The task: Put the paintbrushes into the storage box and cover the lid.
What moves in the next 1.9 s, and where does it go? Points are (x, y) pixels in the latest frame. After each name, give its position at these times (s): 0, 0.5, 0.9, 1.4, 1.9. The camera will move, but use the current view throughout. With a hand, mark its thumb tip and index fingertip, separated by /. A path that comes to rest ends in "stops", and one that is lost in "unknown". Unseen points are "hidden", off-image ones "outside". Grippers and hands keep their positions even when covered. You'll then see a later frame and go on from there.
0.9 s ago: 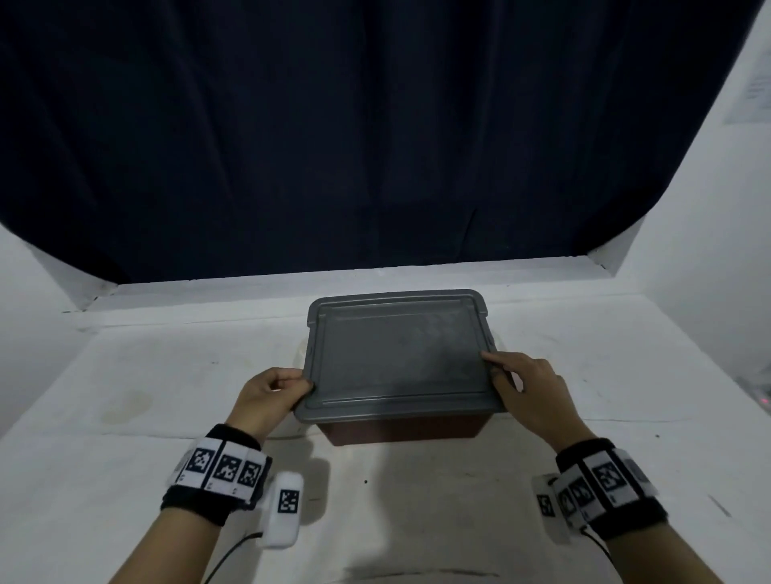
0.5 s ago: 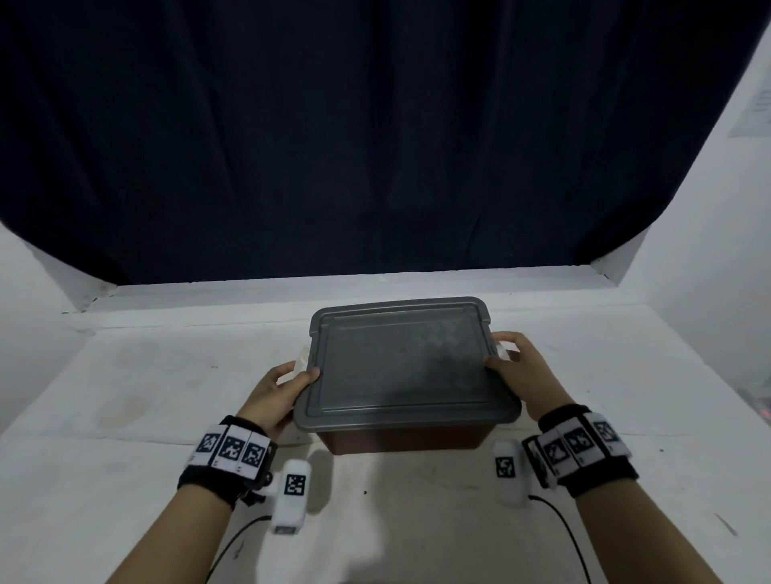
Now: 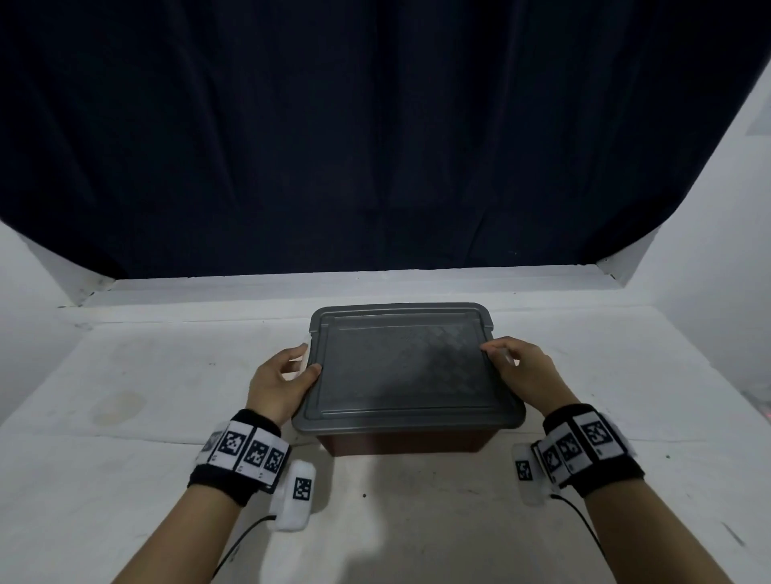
left hand: (318, 363)/(307, 348) (331, 363)/(321, 348) (466, 396)/(457, 357) (466, 397)/(457, 357) (448, 405)/(425, 366)
right hand: (490, 348)/(481, 351) (492, 348)/(481, 350) (498, 346)/(485, 346) (506, 366)/(494, 375) (494, 364)/(500, 346)

